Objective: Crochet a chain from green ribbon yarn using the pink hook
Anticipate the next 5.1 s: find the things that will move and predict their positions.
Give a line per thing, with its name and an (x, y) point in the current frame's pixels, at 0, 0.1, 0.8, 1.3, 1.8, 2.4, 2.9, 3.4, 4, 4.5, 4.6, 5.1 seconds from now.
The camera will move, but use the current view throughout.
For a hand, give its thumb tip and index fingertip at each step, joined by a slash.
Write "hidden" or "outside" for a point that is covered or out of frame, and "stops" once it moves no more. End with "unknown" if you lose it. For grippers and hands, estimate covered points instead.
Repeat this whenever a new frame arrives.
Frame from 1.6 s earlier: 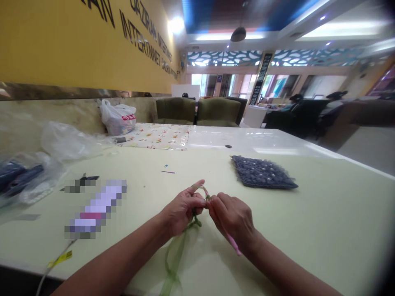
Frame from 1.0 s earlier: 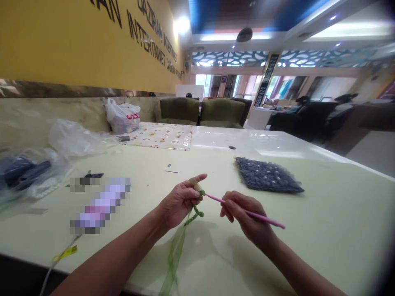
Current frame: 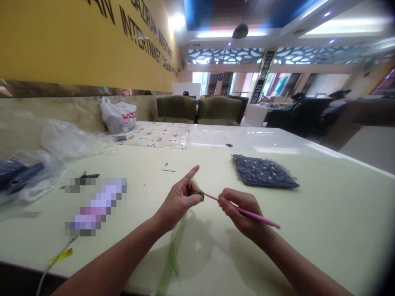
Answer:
pink crochet hook: (241, 210) (239, 212) (230, 224) (238, 211) (237, 210) (241, 206) (241, 210) (234, 219) (232, 226) (232, 222) (231, 222) (227, 220)
green ribbon yarn chain: (196, 199) (197, 200) (202, 218) (195, 208) (199, 211) (192, 205) (191, 203) (201, 199) (201, 200) (200, 197) (200, 197) (201, 200)
left hand: (205, 197)/(198, 167) (205, 198)/(196, 165) (207, 202)/(205, 176) (196, 193)/(200, 172) (211, 200)/(216, 189) (200, 200)/(209, 189) (200, 198)/(208, 185) (200, 196)/(209, 183) (198, 194)/(207, 178) (198, 193)/(205, 179) (199, 193)/(206, 178) (207, 198)/(209, 189)
right hand: (221, 198)/(224, 212) (219, 199)/(222, 211) (213, 204)/(214, 212) (221, 201)/(221, 214) (219, 198)/(211, 199) (223, 201)/(210, 204) (221, 202)/(209, 206) (216, 205)/(207, 205) (213, 208)/(209, 209) (214, 205)/(207, 203) (213, 206)/(207, 203) (212, 200)/(215, 209)

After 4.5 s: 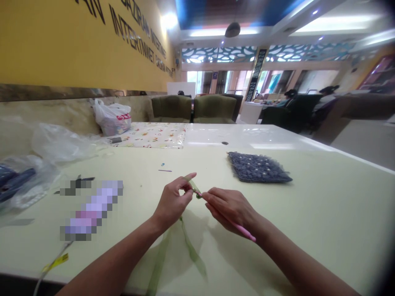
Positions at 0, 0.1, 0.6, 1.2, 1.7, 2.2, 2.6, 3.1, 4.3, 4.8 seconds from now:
pink crochet hook: (226, 218) (226, 218) (222, 216) (231, 211) (236, 197) (229, 214) (228, 215) (235, 196) (271, 173) (231, 211)
green ribbon yarn chain: (195, 195) (195, 195) (197, 198) (189, 206) (188, 205) (191, 205) (191, 215) (183, 202) (233, 186) (197, 208)
left hand: (193, 191)/(200, 177) (194, 192)/(201, 177) (202, 196)/(204, 187) (196, 195)/(202, 180) (198, 196)/(203, 181) (202, 197)/(195, 168) (199, 206)/(209, 185) (195, 196)/(201, 180) (197, 189)/(198, 171) (203, 193)/(185, 163)
right hand: (209, 203)/(202, 200) (208, 203)/(202, 201) (208, 198)/(211, 206) (212, 202)/(207, 201) (217, 193)/(216, 207) (210, 198)/(210, 205) (209, 202)/(210, 209) (216, 193)/(216, 203) (252, 165)/(250, 172) (211, 198)/(207, 203)

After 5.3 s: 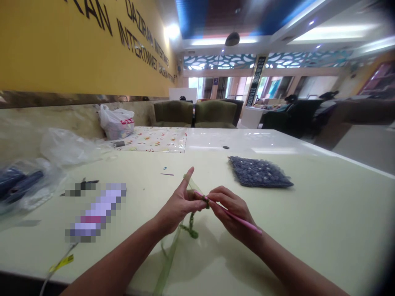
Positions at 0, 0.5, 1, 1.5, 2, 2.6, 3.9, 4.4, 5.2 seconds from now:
pink crochet hook: (231, 214) (235, 195) (264, 173) (263, 176) (254, 183) (237, 203) (239, 207) (239, 210) (224, 211)
green ribbon yarn chain: (192, 219) (209, 210) (244, 194) (239, 194) (230, 197) (204, 210) (199, 208) (206, 208) (204, 210)
left hand: (207, 204)/(191, 169) (188, 178)/(194, 187) (187, 178)/(187, 175) (214, 168)/(216, 161) (219, 180)/(223, 185) (217, 190)/(202, 170) (204, 192)/(205, 173) (211, 196)/(207, 171) (214, 196)/(202, 175)
right hand: (211, 201)/(205, 204) (218, 191)/(216, 202) (252, 168)/(250, 174) (248, 170)/(245, 178) (240, 175)/(237, 184) (219, 192)/(216, 199) (222, 196)/(226, 208) (220, 196)/(224, 206) (213, 195)/(219, 206)

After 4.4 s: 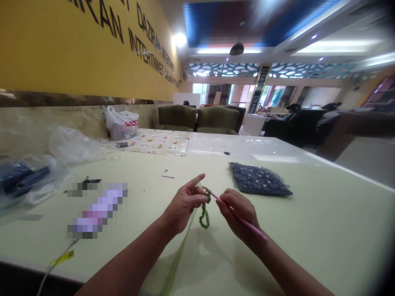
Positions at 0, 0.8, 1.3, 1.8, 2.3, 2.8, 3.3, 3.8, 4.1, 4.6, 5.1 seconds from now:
pink crochet hook: (236, 215) (222, 215) (222, 217) (230, 215) (237, 206) (241, 201) (238, 196) (238, 198) (234, 204) (222, 219) (231, 216)
left hand: (210, 199)/(207, 176) (212, 200)/(202, 179) (212, 200)/(205, 181) (199, 194)/(204, 180) (207, 196)/(209, 182) (207, 195)/(207, 179) (209, 195)/(208, 178) (207, 196)/(201, 172) (210, 200)/(202, 170) (212, 201)/(206, 183) (199, 193)/(202, 179)
right hand: (218, 200)/(222, 210) (212, 199)/(217, 210) (212, 200)/(215, 209) (216, 204)/(221, 215) (221, 196)/(224, 209) (223, 194)/(227, 210) (225, 189)/(229, 203) (223, 191)/(228, 207) (218, 197)/(222, 210) (213, 200)/(217, 211) (217, 204)/(219, 213)

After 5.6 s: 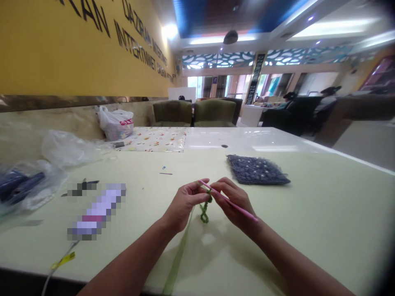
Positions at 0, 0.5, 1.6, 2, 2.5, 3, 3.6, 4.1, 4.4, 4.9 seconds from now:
pink crochet hook: (228, 201) (237, 192) (235, 196) (233, 198) (235, 196) stops
green ribbon yarn chain: (205, 207) (200, 200) (194, 198) (193, 197) (200, 197) (200, 197) (200, 192) stops
left hand: (212, 194)/(212, 180) (205, 187)/(211, 179) (199, 195)/(206, 180) (197, 191)/(203, 177) (202, 193)/(204, 178) (200, 192)/(204, 179) (200, 190)/(203, 178) stops
right hand: (214, 192)/(209, 193) (221, 185)/(215, 187) (218, 192)/(209, 197) (217, 194)/(206, 197) (218, 192)/(209, 198) stops

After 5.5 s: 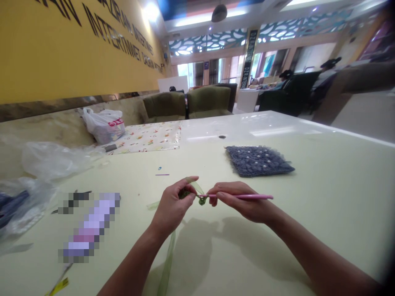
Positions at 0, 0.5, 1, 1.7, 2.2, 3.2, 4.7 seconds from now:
pink crochet hook: (236, 197) (236, 201) (235, 191) (225, 191) (227, 191) (240, 197) (232, 219)
left hand: (196, 194)/(199, 179) (198, 194)/(200, 180) (197, 195)/(199, 178) (198, 191)/(200, 179) (201, 191)/(204, 182) (203, 201)/(203, 177) (203, 195)/(198, 176)
right hand: (217, 193)/(210, 202) (216, 196)/(209, 203) (217, 187)/(209, 197) (203, 200)/(206, 208) (206, 200)/(208, 206) (219, 192)/(212, 205) (206, 208)/(213, 207)

